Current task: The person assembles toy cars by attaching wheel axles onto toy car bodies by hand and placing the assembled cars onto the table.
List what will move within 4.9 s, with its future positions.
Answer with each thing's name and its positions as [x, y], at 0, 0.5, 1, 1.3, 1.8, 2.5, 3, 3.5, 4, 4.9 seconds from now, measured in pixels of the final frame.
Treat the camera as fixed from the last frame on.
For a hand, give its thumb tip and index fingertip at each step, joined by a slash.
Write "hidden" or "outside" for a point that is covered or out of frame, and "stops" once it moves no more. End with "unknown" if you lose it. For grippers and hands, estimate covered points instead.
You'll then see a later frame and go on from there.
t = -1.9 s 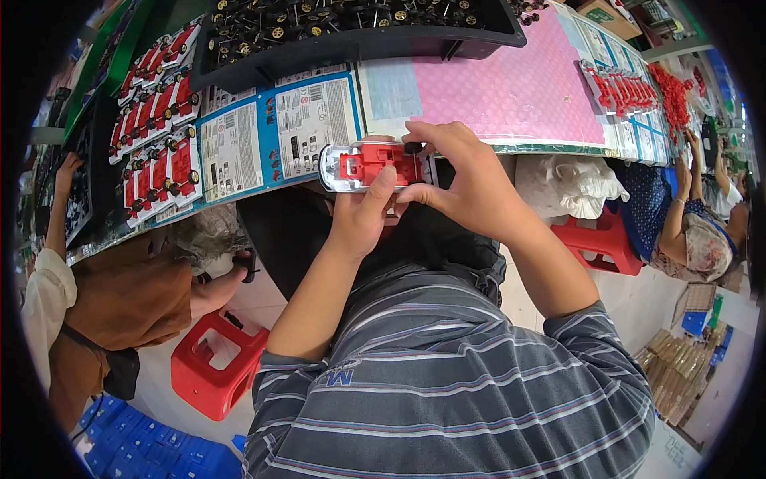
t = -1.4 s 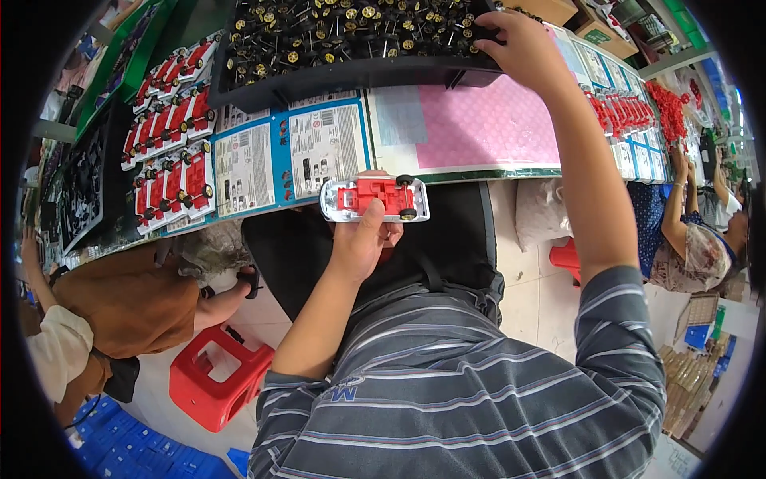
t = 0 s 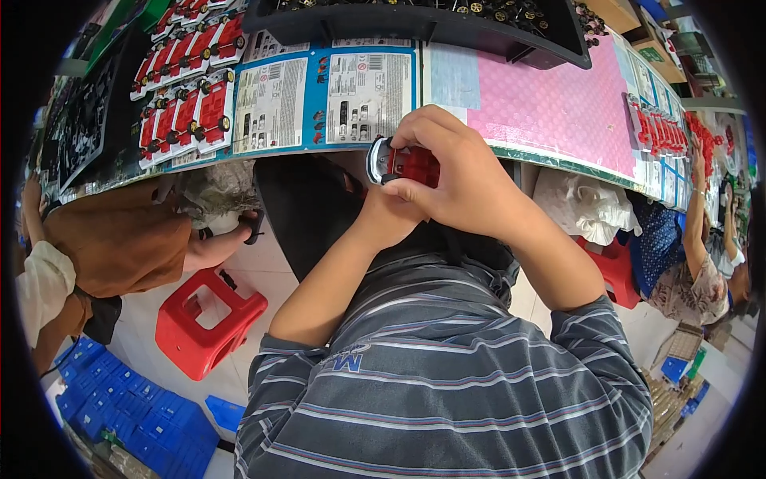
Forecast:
red and white toy car: [413, 165] [370, 159] [273, 118] [243, 113] [219, 109] [222, 104] stops
red and white toy car: [639, 123] [639, 123] [639, 123] [639, 123] [639, 123] [610, 108] [540, 145] [458, 132] [448, 93] [428, 94]
axle with two black wheels: [434, 168] [406, 173] [287, 127] [251, 127] [223, 122] stops
axle with two black wheels: [393, 160] [337, 142] [260, 93] [244, 85] [222, 79] stops
axle with two black wheels: hidden hidden hidden hidden hidden hidden hidden [570, 55] [558, 114] [447, 117]
left hand: [438, 198]/[432, 160] [385, 163]/[377, 125] [268, 119]/[288, 110] [268, 165]/[265, 150] [319, 176]/[316, 173] [323, 177]/[322, 172] [471, 182]/[468, 144] [388, 130]/[391, 102] [412, 89]/[410, 63] [404, 89]/[404, 62]
right hand: [402, 192]/[406, 151] [412, 209]/[420, 133] [316, 151]/[320, 118] [281, 146]/[287, 113] [248, 144]/[256, 105] [594, 137]/[606, 125] [522, 204]/[533, 202] [564, 53]/[569, 44] [551, 128]/[558, 120] [522, 17]/[529, 8]

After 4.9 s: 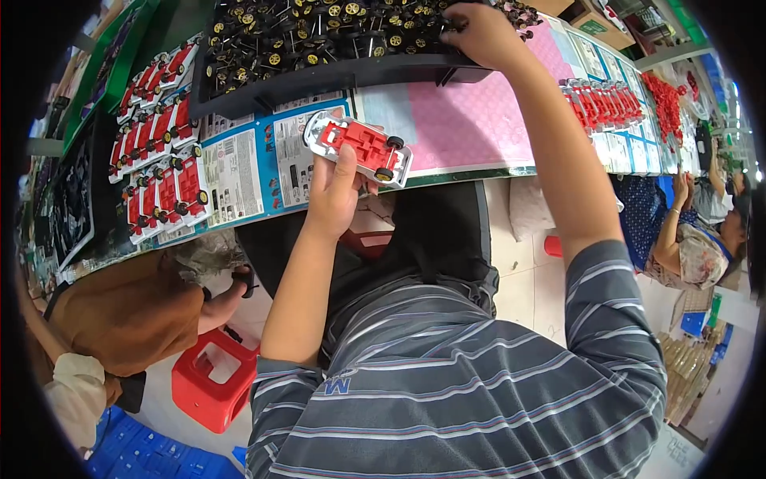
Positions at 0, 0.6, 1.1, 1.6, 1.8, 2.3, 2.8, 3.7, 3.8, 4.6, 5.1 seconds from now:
red and white toy car: [358, 148] [357, 153] [359, 142] [298, 215] [186, 249] [125, 222] [124, 211] stops
red and white toy car: [578, 108] [578, 108] [578, 108] [578, 108] [578, 108] [578, 108] [578, 108] [439, 173] [430, 176] [426, 204] [427, 211]
axle with two black wheels: [389, 158] [394, 161] [365, 196] [337, 231] [219, 259] [132, 236] hidden hidden hidden hidden hidden
axle with two black wheels: [452, 29] [435, 50] [345, 135] [274, 194] [163, 240] [123, 205] hidden hidden hidden hidden hidden
left hand: [342, 144]/[342, 112] [349, 150]/[345, 115] [380, 165]/[385, 160] [287, 219]/[295, 198] [173, 252]/[184, 245] [115, 217]/[125, 210] [118, 230]/[114, 224] [462, 164]/[463, 166] [451, 171]/[449, 171] [456, 219]/[448, 211] [444, 221]/[440, 211]
right hand: [448, 35]/[455, 22] [432, 53]/[440, 41] [341, 161]/[350, 112] [446, 121]/[454, 115] [447, 122]/[451, 111] [443, 121]/[448, 112] [563, 126]/[572, 117] [476, 222]/[480, 196] [471, 216]/[484, 182] [456, 215]/[446, 187] [451, 212]/[443, 197]

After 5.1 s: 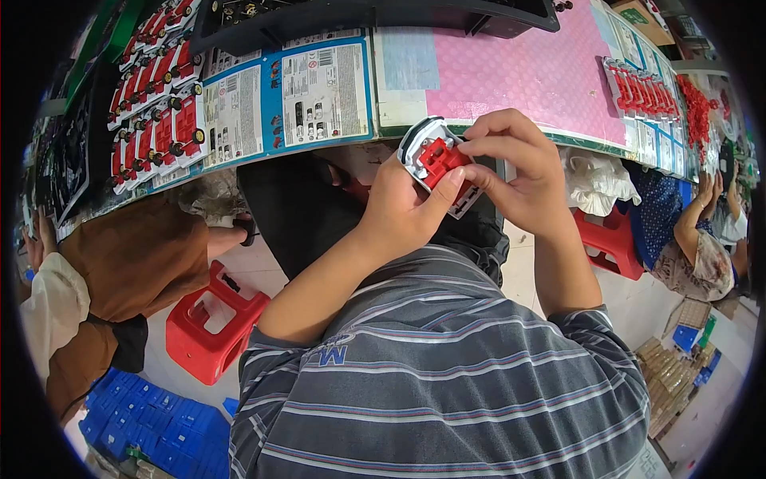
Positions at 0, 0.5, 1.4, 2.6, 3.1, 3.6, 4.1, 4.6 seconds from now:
red and white toy car: [442, 165] [391, 122] [399, 81] [407, 80] [415, 82] [420, 76] [403, 141] [307, 148]
axle with two black wheels: hidden hidden [532, 52] [439, 96] [445, 99] [438, 130] [428, 166] [334, 161]
axle with two black wheels: hidden hidden hidden outside outside [392, 64] [368, 115] [272, 132]
left hand: [461, 175]/[458, 165] [388, 112]/[399, 95] [396, 69]/[406, 69] [407, 71]/[417, 76] [415, 71]/[423, 76] [425, 91]/[429, 95] [408, 141]/[415, 131] [296, 146]/[299, 129]
right hand: [470, 167]/[463, 148] [550, 60]/[555, 55] [527, 61]/[536, 49] outside outside [391, 86]/[413, 51] [451, 68]/[462, 58] [456, 70]/[463, 68]

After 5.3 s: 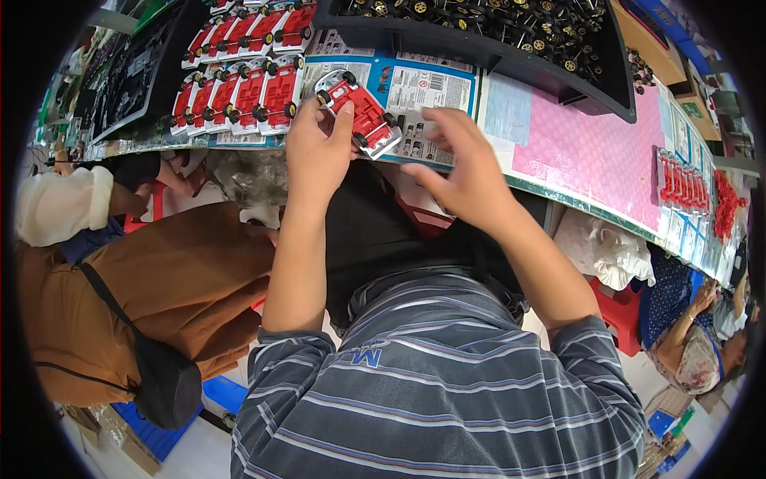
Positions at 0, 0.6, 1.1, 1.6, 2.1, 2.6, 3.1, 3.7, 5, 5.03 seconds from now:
red and white toy car: [358, 114] [354, 114] [350, 112] [339, 104] [335, 104] [398, 125] [415, 173] [425, 192] [429, 183] [429, 181]
axle with two black wheels: [375, 131] [362, 131] [356, 131] [341, 122] [337, 118] [399, 155] [421, 207] [430, 228] hidden hidden
axle with two black wheels: [336, 89] [342, 85] [341, 83] [334, 73] [334, 71] [399, 86] [406, 131] [419, 154] [414, 164] [415, 164]
left hand: [352, 105]/[344, 111] [346, 112]/[320, 94] [343, 147]/[318, 126] [346, 153]/[320, 135] [350, 131]/[335, 118] [397, 171]/[381, 141] [388, 168]/[409, 145] [410, 195]/[424, 166] [432, 213]/[427, 183] [433, 213]/[428, 183]
right hand: [416, 168]/[429, 116] [380, 159]/[384, 114] [373, 160]/[380, 114] [358, 148]/[367, 105] [359, 150]/[364, 107] [405, 168]/[410, 117] [429, 220]/[431, 158] [447, 194]/[453, 148] [415, 193]/[442, 148] [414, 193]/[441, 149]

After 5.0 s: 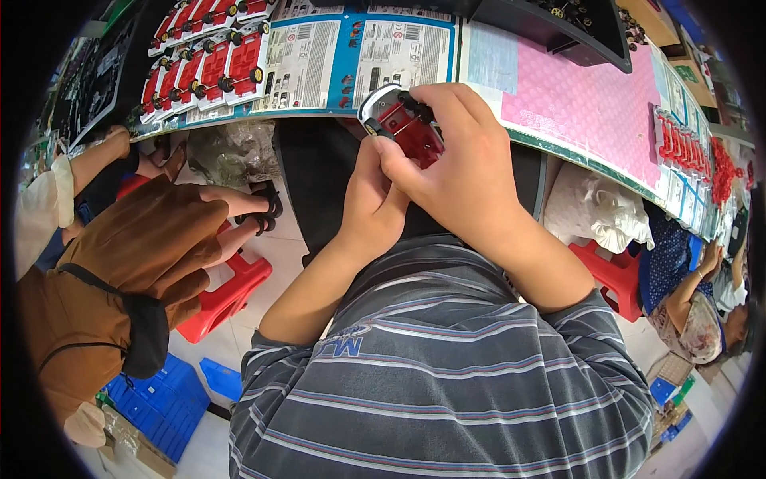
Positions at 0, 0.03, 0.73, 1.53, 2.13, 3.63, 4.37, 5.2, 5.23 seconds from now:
red and white toy car: [407, 132] [407, 131] [361, 57] [372, 52] [372, 52] [345, 63] stops
axle with two black wheels: hidden hidden [466, 104] [464, 128] [461, 148] [383, 65] [378, 65] [377, 58] [376, 59]
axle with two black wheels: [389, 114] [390, 114] [443, 94] [435, 148] [432, 146] [314, 55] [307, 63] stops
left hand: [414, 167]/[407, 136] [416, 167]/[408, 136] [353, 56]/[341, 58] [441, 182]/[426, 104] [428, 181]/[424, 101] [307, 75]/[315, 33] [303, 81]/[309, 38] [307, 88]/[309, 41] [307, 89]/[308, 42]
right hand: [392, 145]/[419, 94] [392, 146]/[418, 95] [437, 128]/[466, 65] unknown

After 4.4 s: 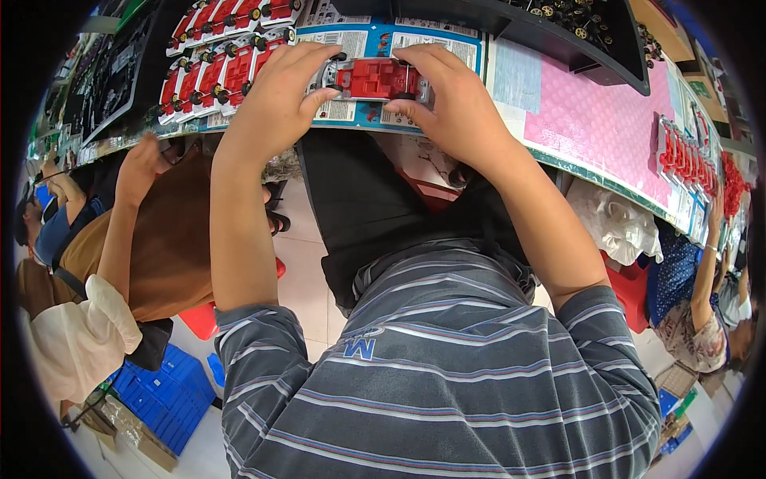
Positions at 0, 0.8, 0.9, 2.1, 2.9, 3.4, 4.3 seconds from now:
red and white toy car: [375, 79] [376, 77] [376, 77] [384, 117] [150, 127] [169, 91] [177, 86]
axle with two black wheels: [407, 79] [408, 73] [406, 73] [414, 130] [162, 140] [171, 106] hidden
axle with two black wheels: [335, 73] [340, 75] [340, 76] [346, 94] [142, 109] [174, 71] hidden
left hand: [331, 91]/[338, 48] [334, 98]/[337, 50] [334, 98]/[336, 51] [384, 130]/[386, 112] [144, 133]/[155, 128] [158, 94]/[166, 96] [178, 143]/[175, 141]
right hand: [393, 107]/[399, 55] [390, 103]/[406, 46] [389, 104]/[404, 46] [402, 170]/[419, 92] [484, 103]/[490, 80] [487, 106]/[493, 83] [602, 141]/[611, 130]

